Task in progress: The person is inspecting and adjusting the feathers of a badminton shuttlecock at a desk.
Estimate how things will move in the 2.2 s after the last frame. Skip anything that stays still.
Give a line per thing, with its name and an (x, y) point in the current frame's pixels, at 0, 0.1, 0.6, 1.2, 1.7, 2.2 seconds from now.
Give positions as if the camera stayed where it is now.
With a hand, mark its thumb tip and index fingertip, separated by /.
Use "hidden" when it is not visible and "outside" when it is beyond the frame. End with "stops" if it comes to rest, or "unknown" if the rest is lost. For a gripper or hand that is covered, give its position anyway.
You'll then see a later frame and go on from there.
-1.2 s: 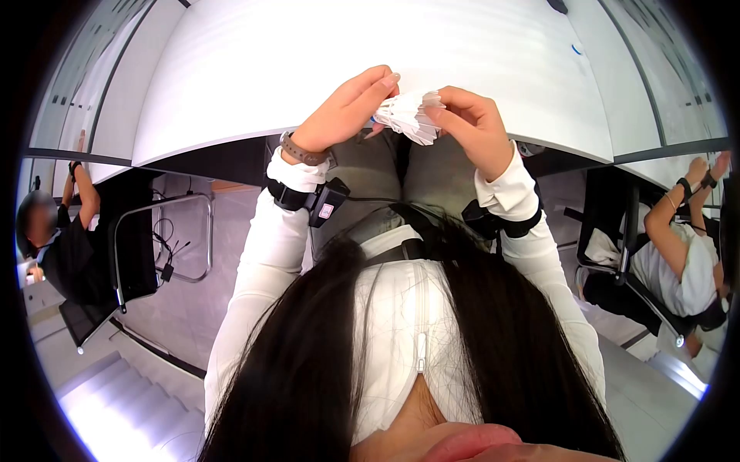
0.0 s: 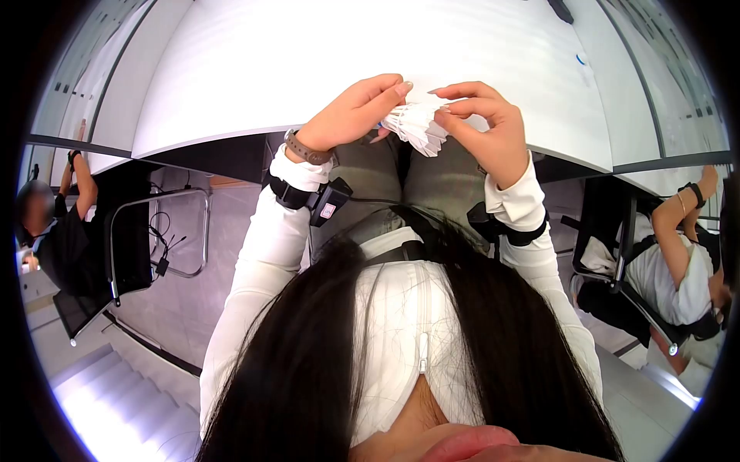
right hand: (438, 119)/(438, 110) (448, 119)/(448, 112) (437, 122)/(431, 111) (442, 135)/(433, 106) (446, 118)/(445, 114) (476, 116)/(475, 106)

